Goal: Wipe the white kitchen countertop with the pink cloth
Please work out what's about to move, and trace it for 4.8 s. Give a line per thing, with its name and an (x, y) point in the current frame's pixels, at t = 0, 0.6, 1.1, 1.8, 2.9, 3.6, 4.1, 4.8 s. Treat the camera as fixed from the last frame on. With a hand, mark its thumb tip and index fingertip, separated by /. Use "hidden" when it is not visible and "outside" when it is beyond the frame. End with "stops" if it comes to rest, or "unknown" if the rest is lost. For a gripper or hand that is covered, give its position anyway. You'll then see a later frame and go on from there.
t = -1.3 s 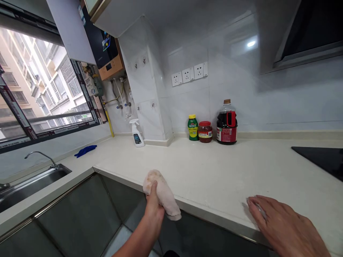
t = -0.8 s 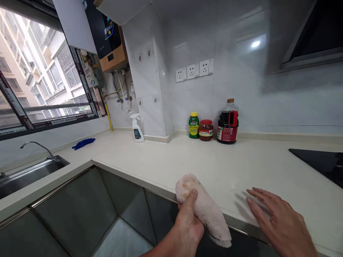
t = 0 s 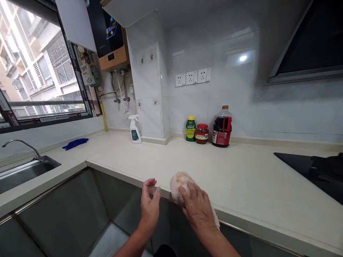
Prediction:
pink cloth: (188, 193) (216, 201) (269, 216) (203, 195) (198, 196) (309, 235) (293, 224) outside
left hand: (159, 188)/(156, 181) (167, 173)/(168, 169) (170, 175)/(170, 171) (168, 171)/(168, 168) stops
right hand: (187, 201)/(181, 189) (229, 218)/(219, 207) (273, 235)/(271, 215) (203, 183)/(199, 176) (190, 204)/(193, 192) (328, 256)/(325, 232) (294, 236)/(300, 217) outside

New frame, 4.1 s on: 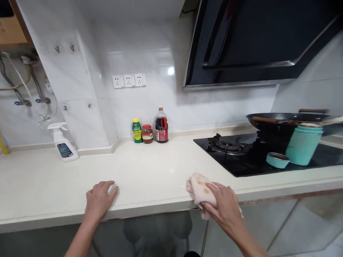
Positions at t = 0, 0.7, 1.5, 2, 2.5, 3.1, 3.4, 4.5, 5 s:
pink cloth: (205, 193) (238, 183) (208, 182) (215, 182) (183, 166) (207, 179) (206, 164) (167, 182) (180, 160)
right hand: (206, 201)/(207, 186) (241, 182)/(245, 178) (215, 161)/(213, 162) (206, 180)/(204, 168) (176, 165)/(175, 160) (199, 180)/(201, 165) (197, 163)/(201, 155) (164, 186)/(161, 171) (173, 159)/(177, 152)

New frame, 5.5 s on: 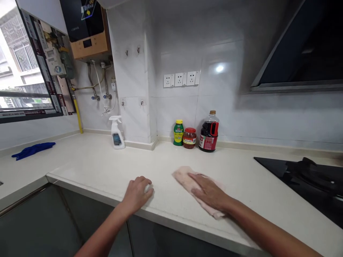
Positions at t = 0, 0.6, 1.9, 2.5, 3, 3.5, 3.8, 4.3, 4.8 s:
pink cloth: (197, 189) (193, 166) (222, 178) (147, 200) (226, 186) (242, 205) (179, 202) (220, 213) (289, 237)
left hand: (150, 189)/(152, 185) (139, 181)/(138, 176) (134, 178)/(135, 179) (132, 176)/(133, 172) (135, 178)/(136, 179) (138, 179)/(137, 180) (137, 180)/(136, 181) stops
right hand: (193, 190)/(189, 176) (186, 164)/(189, 157) (210, 174)/(214, 165) (136, 202)/(135, 184) (218, 182)/(220, 172) (233, 206)/(235, 190) (171, 204)/(170, 186) (214, 211)/(213, 193) (279, 255)/(287, 226)

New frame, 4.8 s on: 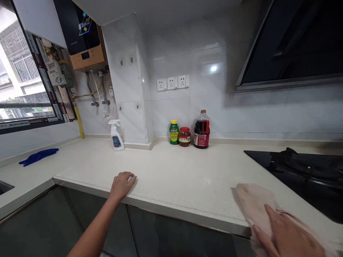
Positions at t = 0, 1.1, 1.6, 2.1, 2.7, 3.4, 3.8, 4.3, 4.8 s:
pink cloth: (265, 214) (165, 200) (199, 206) (239, 214) (150, 197) (210, 179) (180, 162) (141, 166) (167, 183)
left hand: (134, 178)/(135, 178) (130, 175)/(131, 176) (132, 176)/(132, 177) (132, 176)/(133, 178) (131, 177)/(132, 178) (133, 178)/(134, 177) (133, 178)/(134, 177) (130, 175)/(130, 171) (130, 174)/(130, 171)
right hand: (258, 230)/(265, 205) (168, 212)/(156, 203) unknown

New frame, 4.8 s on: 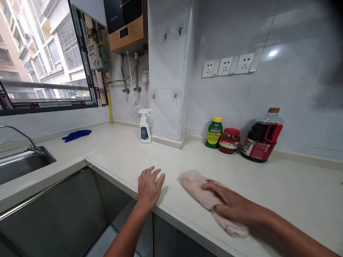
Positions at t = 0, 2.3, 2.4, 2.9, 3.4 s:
pink cloth: (210, 200) hidden outside (195, 220) (210, 240)
left hand: (162, 175)/(161, 171) (163, 174)/(161, 175) (163, 174)/(160, 175) (198, 241)/(194, 216) (201, 244)/(210, 221)

